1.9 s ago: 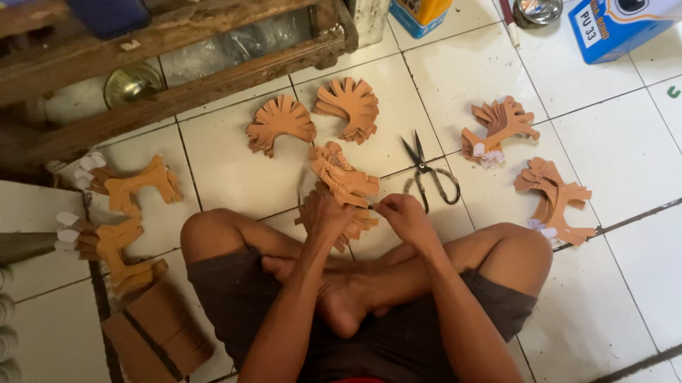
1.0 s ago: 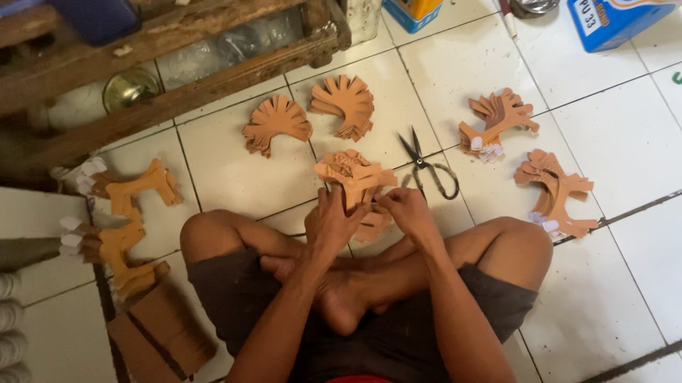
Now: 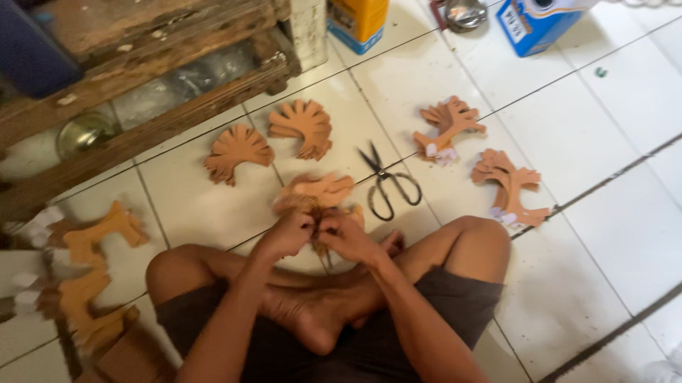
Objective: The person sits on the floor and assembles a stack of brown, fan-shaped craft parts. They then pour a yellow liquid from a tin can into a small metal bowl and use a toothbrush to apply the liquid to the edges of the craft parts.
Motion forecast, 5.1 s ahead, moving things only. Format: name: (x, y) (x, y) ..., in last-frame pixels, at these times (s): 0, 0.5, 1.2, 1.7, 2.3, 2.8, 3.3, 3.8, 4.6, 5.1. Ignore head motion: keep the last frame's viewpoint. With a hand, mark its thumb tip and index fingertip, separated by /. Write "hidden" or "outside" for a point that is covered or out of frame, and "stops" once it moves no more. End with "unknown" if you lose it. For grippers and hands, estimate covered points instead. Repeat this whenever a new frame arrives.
tied bundle of tan cut-out pieces: (320, 207) (316, 199) (303, 196) (306, 198) (308, 210) (294, 207) (298, 214) (298, 211) (298, 205) (290, 209)
left hand: (311, 231)/(310, 241) (309, 214)/(307, 218) (301, 212)/(306, 202) (307, 205)/(308, 201) (291, 211)/(292, 197) (278, 202)/(277, 202) (281, 221)/(275, 218) (298, 210)/(302, 217) (292, 204)/(288, 193) (285, 206)/(285, 196)
right hand: (321, 237)/(324, 239) (308, 238)/(313, 232) (307, 218)/(310, 218) (316, 223)/(322, 223) (337, 195)/(338, 193) (310, 210)/(312, 205) (317, 201)/(319, 207) (299, 227)/(300, 224) (300, 205)/(296, 199) (293, 212)/(295, 208)

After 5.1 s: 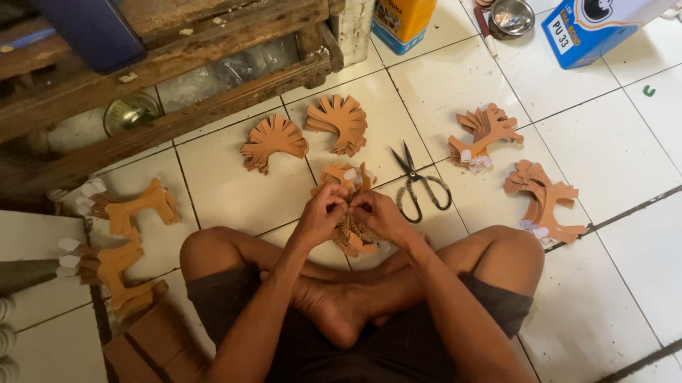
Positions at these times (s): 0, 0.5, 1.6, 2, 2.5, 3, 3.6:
tied bundle of tan cut-out pieces: (350, 207) (348, 205) (267, 229) (142, 347) outside outside hidden
left hand: (345, 204)/(345, 193) (329, 201)/(330, 199) (271, 244)/(267, 229) (139, 363)/(141, 354) outside outside outside
right hand: (352, 212)/(353, 207) (364, 202)/(364, 181) (277, 227)/(276, 222) (162, 323)/(138, 313) (164, 280)/(161, 279) (157, 277)/(156, 278) (149, 276)/(148, 272)

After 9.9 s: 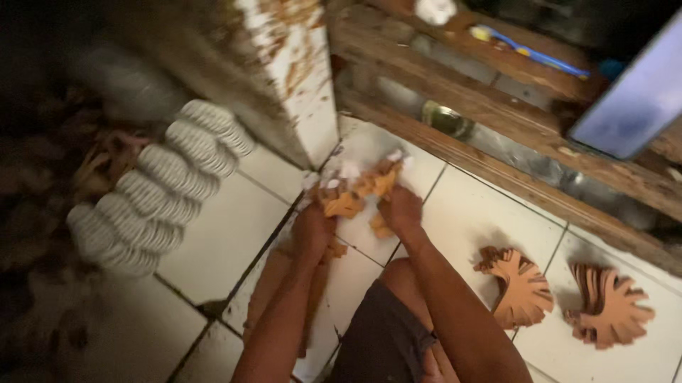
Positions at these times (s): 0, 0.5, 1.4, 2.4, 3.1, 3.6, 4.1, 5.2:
stack of brown fan-shaped pieces: (610, 306) (610, 306) (610, 306) (610, 306) (610, 306) (610, 306) (589, 327) outside
stack of orange cut-outs with white tabs: (382, 191) (305, 283) hidden hidden hidden hidden hidden hidden
stack of orange cut-outs with white tabs: (337, 204) (226, 278) hidden hidden hidden hidden hidden hidden
stack of tan cut-outs with white tabs: outside outside outside outside (301, 236) (175, 268) hidden hidden
stack of tan cut-outs with white tabs: outside outside outside outside (506, 282) (268, 228) (263, 251) (263, 251)
left hand: (338, 214)/(325, 208) (207, 340)/(195, 324) unknown
right hand: (380, 203)/(387, 194) (308, 321)/(309, 303) outside outside (503, 335)/(503, 320) (285, 240)/(289, 226) (534, 324)/(579, 318) outside

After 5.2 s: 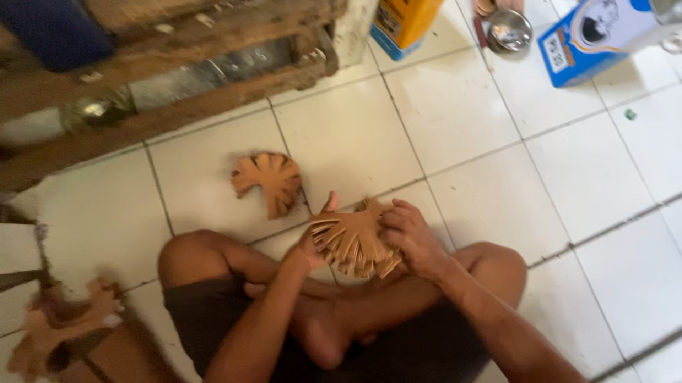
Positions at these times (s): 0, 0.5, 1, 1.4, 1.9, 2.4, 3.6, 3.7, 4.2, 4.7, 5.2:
stack of brown fan-shaped pieces: (270, 180) (270, 180) (270, 180) (270, 180) (270, 180) (272, 177) (264, 250) (258, 241) (152, 224) (144, 227) (144, 227)
stack of brown fan-shaped pieces: (355, 240) (356, 227) (352, 221) (353, 243) (349, 237) (309, 224) (309, 224) (309, 224) (335, 226) (325, 227) (325, 227)
left hand: (337, 204)/(368, 219) (359, 244)/(359, 221) (361, 249)/(351, 228) (356, 247)/(351, 229) (275, 202)/(273, 201) (282, 189)/(278, 177) (271, 239)/(285, 232) (258, 238)/(274, 221) (159, 229)/(148, 222) outside outside
right hand: (385, 238)/(388, 225) (406, 215)/(401, 193) (366, 234)/(370, 207) (378, 240)/(380, 200) (361, 228)/(375, 208) (276, 180)/(295, 157) (294, 252)/(289, 252) (293, 241)/(285, 239) (345, 219)/(364, 194) (348, 194)/(363, 178) (358, 195)/(365, 186)

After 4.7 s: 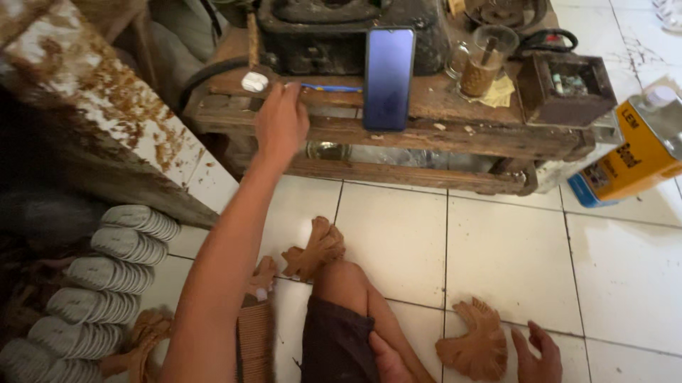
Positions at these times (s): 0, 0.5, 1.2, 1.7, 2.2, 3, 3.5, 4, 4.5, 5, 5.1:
small brass-colored metal bowl: (328, 151) (328, 151) (328, 151) (371, 204) (420, 262) (432, 276) stops
blue toothbrush: (328, 88) (320, 93) (483, 325) outside (527, 350) (540, 371) stops
yellow Win Bond glue tin: (629, 149) (629, 149) (629, 149) (629, 149) (629, 149) (631, 154) (630, 241) (592, 313) stops
small brush with dark red handle: outside outside outside outside outside outside outside outside outside (664, 188) (664, 188)
left hand: (301, 106)/(299, 90) (288, 107)/(286, 94) (384, 217)/(391, 212) (326, 164)/(335, 167) (399, 268)/(403, 277) (409, 274)/(403, 267) (398, 275)/(390, 263) (434, 319)/(429, 308) unknown
right hand: (509, 322)/(530, 313) (518, 328)/(526, 322) (473, 330)/(471, 324) outside/(533, 381) (523, 364)/(527, 363) (618, 153)/outside (636, 259)/outside outside outside (670, 311)/(653, 294) outside/(676, 325)

